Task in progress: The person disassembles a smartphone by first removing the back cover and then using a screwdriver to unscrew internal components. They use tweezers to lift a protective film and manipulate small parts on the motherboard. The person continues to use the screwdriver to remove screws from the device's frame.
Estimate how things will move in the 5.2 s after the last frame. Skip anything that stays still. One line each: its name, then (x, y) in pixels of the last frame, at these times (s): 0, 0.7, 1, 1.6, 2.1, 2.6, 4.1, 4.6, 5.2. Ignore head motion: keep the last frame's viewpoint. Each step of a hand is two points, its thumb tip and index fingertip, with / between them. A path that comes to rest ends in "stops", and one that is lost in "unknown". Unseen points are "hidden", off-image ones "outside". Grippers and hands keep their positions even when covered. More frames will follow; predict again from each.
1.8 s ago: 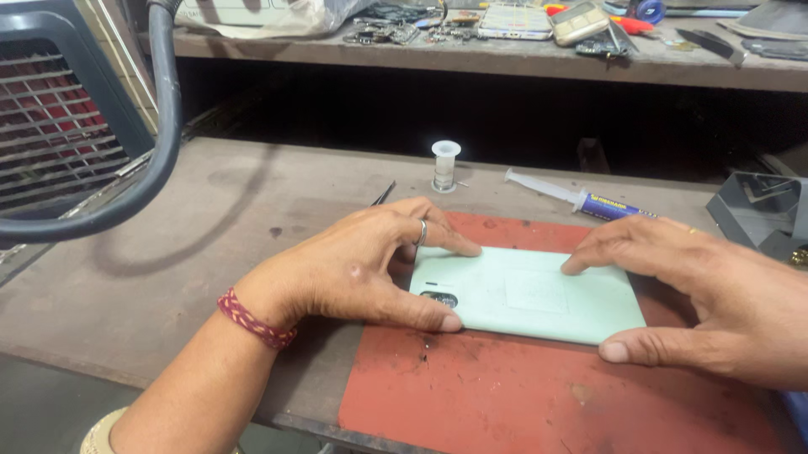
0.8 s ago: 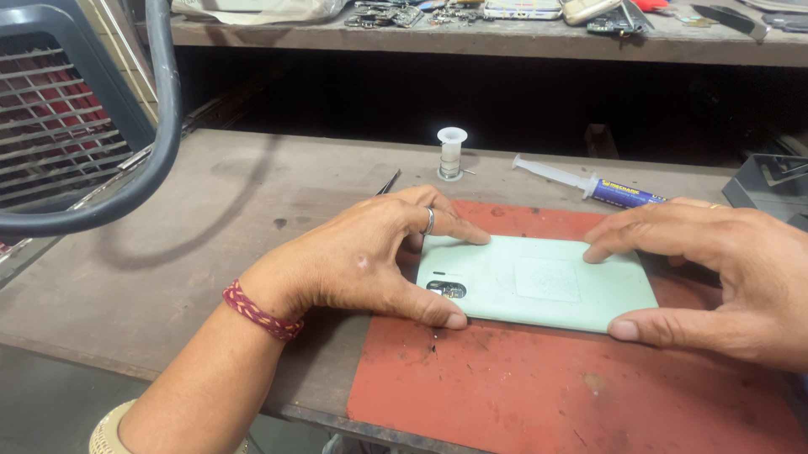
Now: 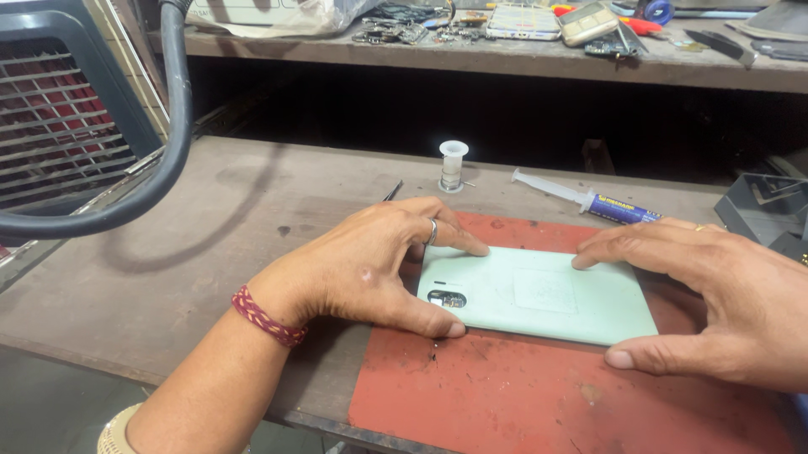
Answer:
mint green phone back cover: (535, 295) (548, 259) (532, 240) (406, 146) (332, 212) (313, 281) (289, 273) (294, 286) (296, 299)
black metal tweezers: (393, 193) (393, 193) (393, 193) (393, 193) (393, 193) (393, 193) hidden hidden (327, 192)
left hand: (450, 337)/(479, 257) (464, 278)/(476, 218) (462, 234)/(460, 213) (362, 132)/(359, 99) (320, 118)/(325, 109) (316, 121)/(334, 139) (332, 181)/(335, 171) (322, 201)/(323, 196) (316, 223)/(331, 205)
right hand: (619, 359)/(589, 266) (630, 319)/(607, 248) (625, 284)/(601, 262) (628, 262)/(621, 222) (482, 192)/(460, 141) (425, 156)/(411, 149) (455, 183)/(444, 188) (464, 212)/(474, 216) (425, 242)/(412, 229)

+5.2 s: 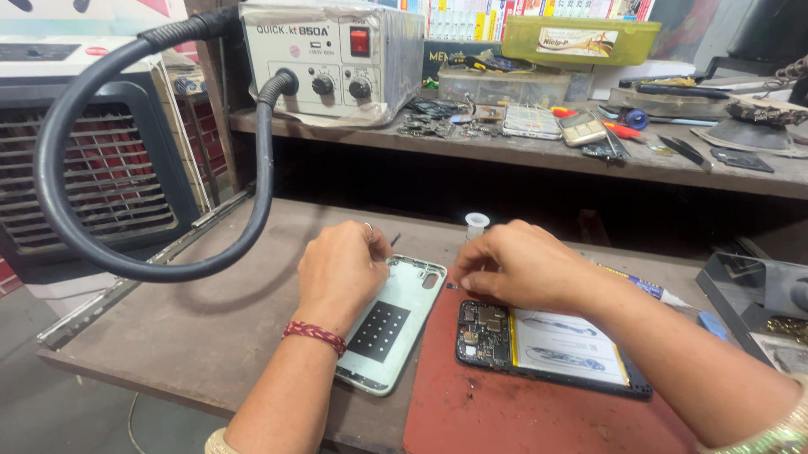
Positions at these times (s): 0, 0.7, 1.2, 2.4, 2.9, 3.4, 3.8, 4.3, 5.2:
black smartphone body: (550, 349) (550, 349) (550, 349) (550, 349) (550, 349) (550, 349) (550, 349) (550, 349) (570, 345)
black and teal precision screwdriver: (640, 323) (640, 323) (640, 323) (640, 323) (640, 323) (680, 327) (619, 258) (638, 259) (680, 269)
black metal tweezers: (390, 245) (386, 249) (383, 252) (437, 262) hidden hidden hidden (414, 270) (414, 270)
left hand: (373, 268)/(386, 255) (413, 258)/(420, 246) (361, 263)/(370, 250) (421, 268)/(432, 254) (438, 259)/(457, 246) (499, 284)/(501, 267) (569, 297)/(579, 229) (584, 282)/(571, 202) (591, 355)/(594, 314)
right hand: (466, 288)/(454, 277) (468, 287)/(470, 283) (492, 276)/(488, 273) (518, 279)/(521, 282) (613, 311)/(623, 301) (649, 326)/(649, 311) (576, 253)/(559, 248) (596, 262)/(581, 249) (634, 273)/(637, 263)

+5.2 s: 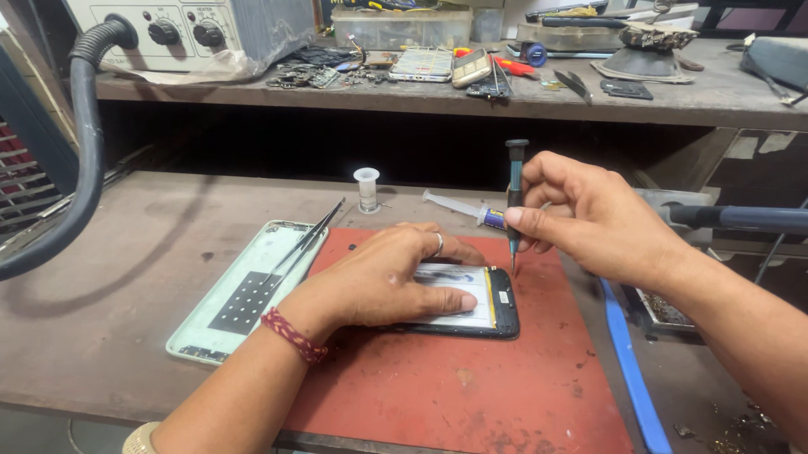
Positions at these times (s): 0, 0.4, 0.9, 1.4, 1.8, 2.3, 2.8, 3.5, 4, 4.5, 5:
black smartphone body: (436, 303) (433, 298) (434, 298) (422, 295) (420, 296) stops
left hand: (467, 309)/(478, 264) (467, 339)/(476, 260) (459, 336)/(471, 258) (447, 336)/(466, 242) (444, 273)/(460, 255) (446, 284)/(463, 261) (450, 284)/(464, 260) (467, 259)/(473, 220) (518, 202)/(529, 177) (517, 202)/(511, 190) (506, 209)/(512, 191)
right hand: (514, 215)/(520, 204) (520, 214)/(522, 203) (514, 216)/(513, 207) (522, 213)/(514, 194) (521, 215)/(509, 195) (523, 214)/(510, 198) (518, 220)/(502, 204) (522, 214)/(506, 205) (508, 225)/(492, 208) (503, 238)/(486, 207) (505, 233)/(484, 216)

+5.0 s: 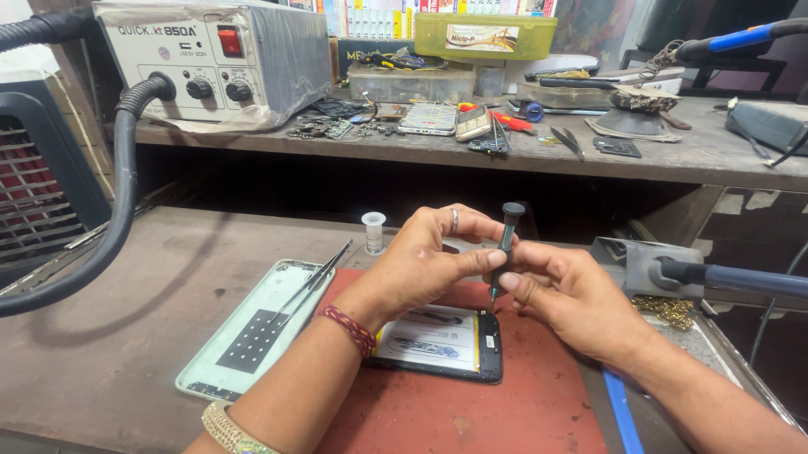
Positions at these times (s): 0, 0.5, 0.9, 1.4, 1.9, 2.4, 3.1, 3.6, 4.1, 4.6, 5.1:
black and teal precision screwdriver: (502, 256) (501, 255) (491, 256) (499, 255) (511, 244) (498, 273) (491, 314) stops
black metal tweezers: (316, 280) (316, 280) (316, 280) (316, 280) (316, 280) (316, 280) (316, 280) (307, 288) (299, 297) (330, 234) (434, 253)
left hand: (502, 259)/(508, 242) (503, 263)/(509, 239) (501, 262)/(488, 245) (477, 313)/(484, 290) (469, 322)/(472, 310) (469, 318)/(472, 306) (438, 245)/(445, 238) (396, 207)/(396, 197) (337, 273)/(336, 253) (348, 236)/(350, 214) (433, 235)/(428, 220)
right hand: (502, 280)/(483, 263) (500, 279)/(487, 275) (500, 281)/(486, 261) (498, 279)/(487, 272) (511, 264)/(499, 251) (503, 285)/(506, 274) (518, 268)/(515, 274) (458, 245)/(459, 250) (421, 258)/(427, 253) (408, 280)/(412, 279) (450, 274)/(448, 268)

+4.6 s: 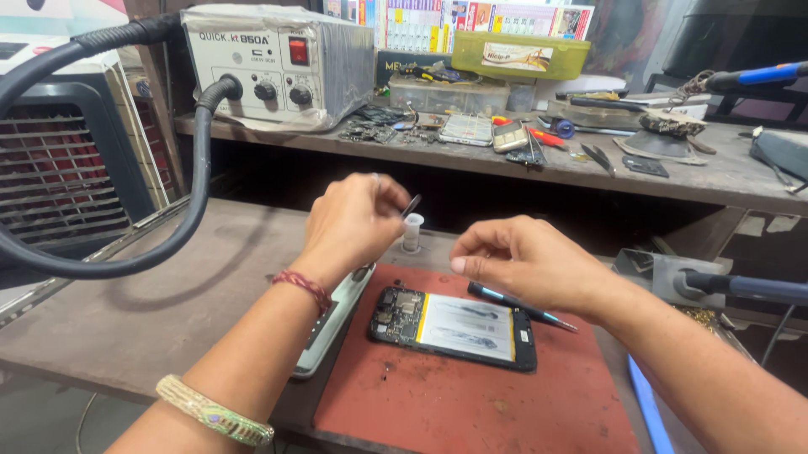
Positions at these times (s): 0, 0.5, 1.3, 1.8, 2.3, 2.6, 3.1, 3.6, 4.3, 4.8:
black metal tweezers: (398, 221) (495, 241) (555, 252) (556, 252) (565, 244) (562, 247) (558, 253) (556, 254) (568, 243) (571, 245)
left hand: (400, 227)/(401, 208) (480, 230)/(474, 217) (467, 299)/(473, 285) (468, 304)/(473, 288) (470, 305)/(474, 288) (478, 310)/(486, 289) (476, 308)/(478, 289) (476, 310)/(480, 289) (481, 304)/(491, 281) (483, 298)/(496, 293)
right hand: (459, 267)/(459, 268) (495, 265)/(491, 261) (543, 262)/(546, 266) (544, 260)/(548, 264) (549, 254)/(551, 253) (548, 259)/(551, 260) (546, 259)/(550, 263) (544, 261)/(545, 262) (555, 249)/(558, 246) (558, 250)/(562, 249)

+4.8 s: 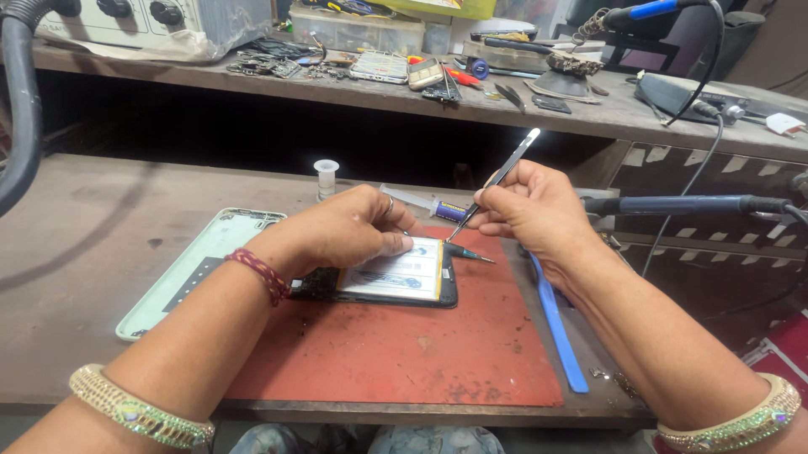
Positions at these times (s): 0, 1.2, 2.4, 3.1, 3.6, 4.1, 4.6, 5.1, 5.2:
white battery with yellow edges: (393, 269) (378, 261) (247, 230) (318, 209) (345, 221) (347, 220) (343, 222) stops
black metal tweezers: (492, 184) (476, 189) (354, 164) (403, 145) (421, 157) (424, 161) (426, 167) (445, 171) (450, 177)
left hand: (408, 248)/(421, 242) (392, 232)/(401, 238) (257, 270)/(261, 203) (327, 240)/(333, 197) (354, 250)/(361, 207) (351, 244)/(360, 199) (320, 244)/(347, 205) (350, 246)/(363, 213) (367, 261)/(375, 231)
right hand: (480, 193)/(484, 192) (470, 192)/(471, 196) (344, 175)/(348, 177) (392, 159)/(395, 156) (411, 170)/(416, 171) (412, 174)/(415, 175) (415, 179)/(419, 181) (435, 187)/(435, 187) (438, 194)/(438, 194)

